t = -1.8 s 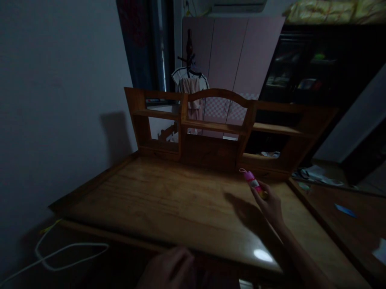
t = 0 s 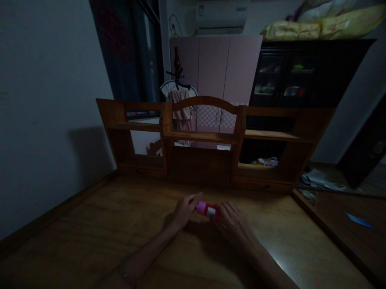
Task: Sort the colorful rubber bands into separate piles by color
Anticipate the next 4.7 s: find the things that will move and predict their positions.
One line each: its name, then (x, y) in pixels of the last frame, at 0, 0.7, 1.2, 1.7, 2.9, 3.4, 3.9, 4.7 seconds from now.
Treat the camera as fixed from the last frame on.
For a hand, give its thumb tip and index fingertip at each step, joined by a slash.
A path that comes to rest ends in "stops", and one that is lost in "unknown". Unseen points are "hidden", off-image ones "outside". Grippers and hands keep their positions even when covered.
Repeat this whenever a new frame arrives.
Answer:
small clear plastic bottle: (213, 214) (220, 212) (221, 211) (221, 211) (191, 189) (131, 174) (133, 170) (137, 167)
pink bottle cap with loop: (201, 207) (208, 206) (207, 204) (205, 203) (169, 208) stops
bunch of colorful rubber bands: (215, 214) (222, 213) (223, 212) (223, 212) (194, 191) (131, 175) (133, 171) (137, 169)
left hand: (201, 195)/(201, 204) (209, 204)/(211, 205) (211, 213)/(212, 200) (210, 209)/(210, 196) (145, 180)/(146, 183) (127, 182)/(132, 178) unknown
right hand: (217, 218)/(215, 209) (220, 217)/(219, 206) (220, 217)/(219, 206) (220, 217)/(220, 207) (191, 198)/(194, 187) (130, 178)/(135, 168) (130, 166)/(140, 164) (131, 163)/(142, 161)

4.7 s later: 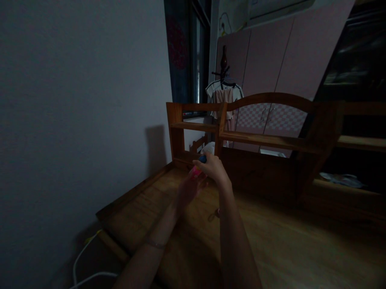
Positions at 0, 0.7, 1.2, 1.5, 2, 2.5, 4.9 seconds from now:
bunch of colorful rubber bands: (198, 167) (196, 169) (191, 172) (191, 176) (192, 175) (191, 174) (190, 186)
left hand: (194, 173)/(197, 168) (195, 178)/(194, 175) (187, 174)/(192, 171) (183, 178)/(189, 177) unknown
right hand: (195, 161)/(202, 160) (196, 166)/(198, 159) (192, 167)/(196, 154) (191, 166)/(196, 158) (195, 162)/(201, 160) (193, 162)/(198, 160) (192, 158)/(197, 152)

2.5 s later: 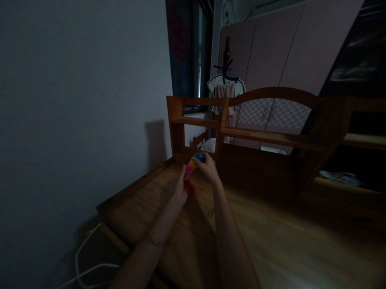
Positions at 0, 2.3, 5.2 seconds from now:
small clear plastic bottle: (195, 163) (193, 158) (179, 161)
bunch of colorful rubber bands: (191, 170) (190, 182) (189, 187)
right hand: (194, 158)/(198, 156) (192, 154)/(197, 147) (173, 163)/(178, 154)

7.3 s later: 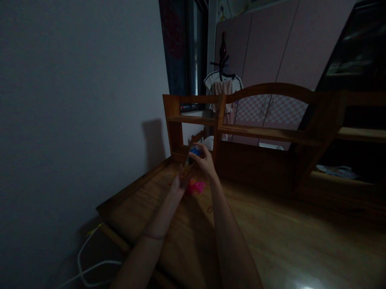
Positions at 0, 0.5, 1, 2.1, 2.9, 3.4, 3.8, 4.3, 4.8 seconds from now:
right hand: (191, 154)/(194, 145) (191, 152)/(195, 144) (189, 155)/(191, 150) (188, 154)/(192, 145) (188, 154)/(191, 148) (189, 152)/(193, 144) (199, 147)/(202, 142) (198, 152)/(200, 151) (203, 151)/(204, 151)

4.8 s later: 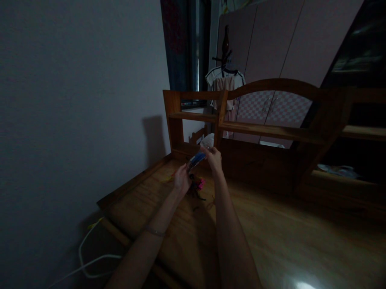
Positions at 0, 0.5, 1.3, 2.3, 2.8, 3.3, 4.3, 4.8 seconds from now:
small clear plastic bottle: (198, 158) (203, 154) (193, 158) (190, 154) (190, 154) (195, 150) (243, 189) (275, 200)
pink bottle cap with loop: hidden (220, 202) (220, 202) (220, 202) (220, 202) (220, 202) (220, 202) (231, 197)
left hand: (188, 163)/(194, 161) (187, 166)/(191, 164) (184, 161)/(191, 158) (179, 166)/(183, 162) (180, 164)/(183, 162) unknown
right hand: (203, 148)/(204, 149) (210, 145)/(211, 142) (194, 151)/(196, 147) (187, 151)/(191, 143) (190, 148)/(194, 142) (196, 142)/(201, 138) (255, 190)/(258, 185) (301, 210)/(291, 200)

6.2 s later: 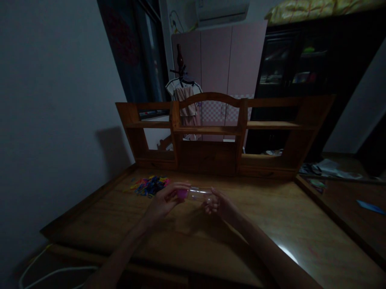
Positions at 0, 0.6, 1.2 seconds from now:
small clear plastic bottle: (200, 195) (199, 197) (196, 203)
pink bottle cap with loop: (182, 193) (183, 193) (180, 209)
left hand: (185, 199)/(187, 188) (182, 194)/(180, 176) (184, 202)/(185, 209)
right hand: (211, 189)/(205, 197) (209, 190)/(206, 195) (207, 195)/(204, 195)

